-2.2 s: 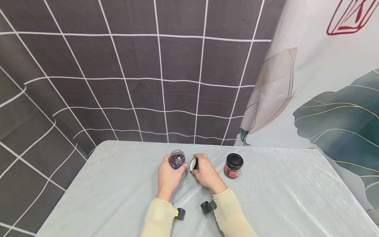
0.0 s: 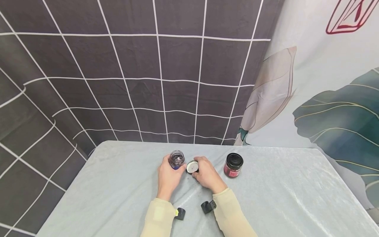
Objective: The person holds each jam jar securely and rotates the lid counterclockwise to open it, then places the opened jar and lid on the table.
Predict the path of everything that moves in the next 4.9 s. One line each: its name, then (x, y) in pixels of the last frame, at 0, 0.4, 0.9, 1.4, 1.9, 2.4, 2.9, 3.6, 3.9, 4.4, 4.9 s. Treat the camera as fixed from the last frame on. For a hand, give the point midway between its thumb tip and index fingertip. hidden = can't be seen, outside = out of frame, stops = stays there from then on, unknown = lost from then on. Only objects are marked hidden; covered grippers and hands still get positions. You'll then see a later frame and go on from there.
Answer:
right hand: (196, 167) (196, 167) (196, 168) (197, 168) (196, 167) (196, 166) (197, 163) (197, 161) (197, 160) stops

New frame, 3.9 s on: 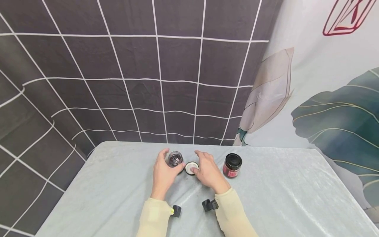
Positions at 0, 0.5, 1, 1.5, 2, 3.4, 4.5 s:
left hand: (177, 156) (176, 154) (177, 154) (178, 153) (180, 153) (188, 154) (197, 157)

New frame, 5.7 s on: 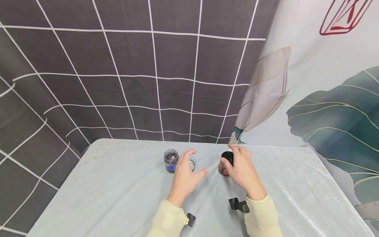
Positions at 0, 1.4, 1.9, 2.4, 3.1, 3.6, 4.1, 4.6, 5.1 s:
left hand: (204, 161) (221, 167) (224, 166) (225, 165) (228, 166) stops

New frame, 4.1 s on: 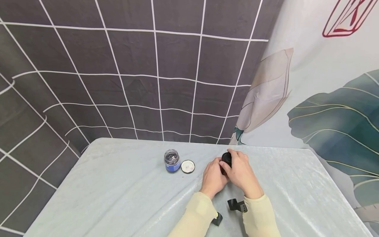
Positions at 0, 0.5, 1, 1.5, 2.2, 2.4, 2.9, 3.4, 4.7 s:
red-label jam jar with black lid: (226, 164) (225, 164) (225, 163) (225, 163) (224, 163) (224, 162) (221, 163) (220, 162) (217, 163)
right hand: (229, 156) (229, 156) (228, 156) (228, 155) (228, 155) (227, 155) (225, 154) (224, 153) (221, 153)

